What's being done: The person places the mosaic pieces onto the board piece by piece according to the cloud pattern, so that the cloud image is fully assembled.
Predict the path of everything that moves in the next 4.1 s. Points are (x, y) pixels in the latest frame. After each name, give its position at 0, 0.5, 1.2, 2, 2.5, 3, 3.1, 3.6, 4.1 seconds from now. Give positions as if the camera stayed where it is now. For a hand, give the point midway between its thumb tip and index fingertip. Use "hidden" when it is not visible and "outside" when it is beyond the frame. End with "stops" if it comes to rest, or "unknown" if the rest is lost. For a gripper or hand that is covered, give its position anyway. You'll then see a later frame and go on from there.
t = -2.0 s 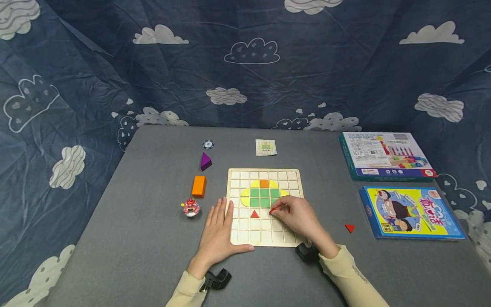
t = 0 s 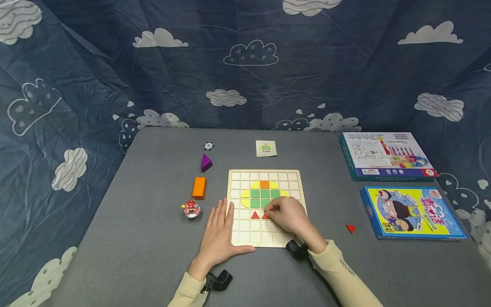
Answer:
right hand: (272, 213) (273, 213) (293, 215) (351, 221) (361, 229) (359, 231) (358, 230) (351, 227) (352, 228)

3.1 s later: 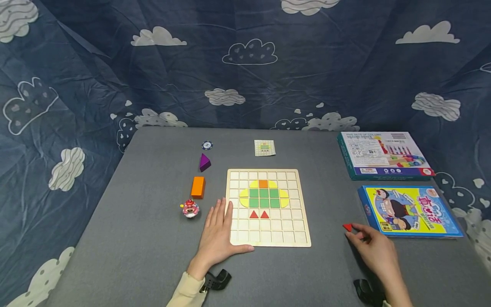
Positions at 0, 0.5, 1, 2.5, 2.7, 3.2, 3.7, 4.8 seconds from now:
red triangular mosaic piece: (348, 227) (347, 226) (345, 226) (308, 216) (299, 211) (280, 211) (277, 213) (275, 215)
right hand: (356, 229) (349, 226) (350, 227) (313, 216) (304, 213) (287, 212) (283, 213) (282, 213)

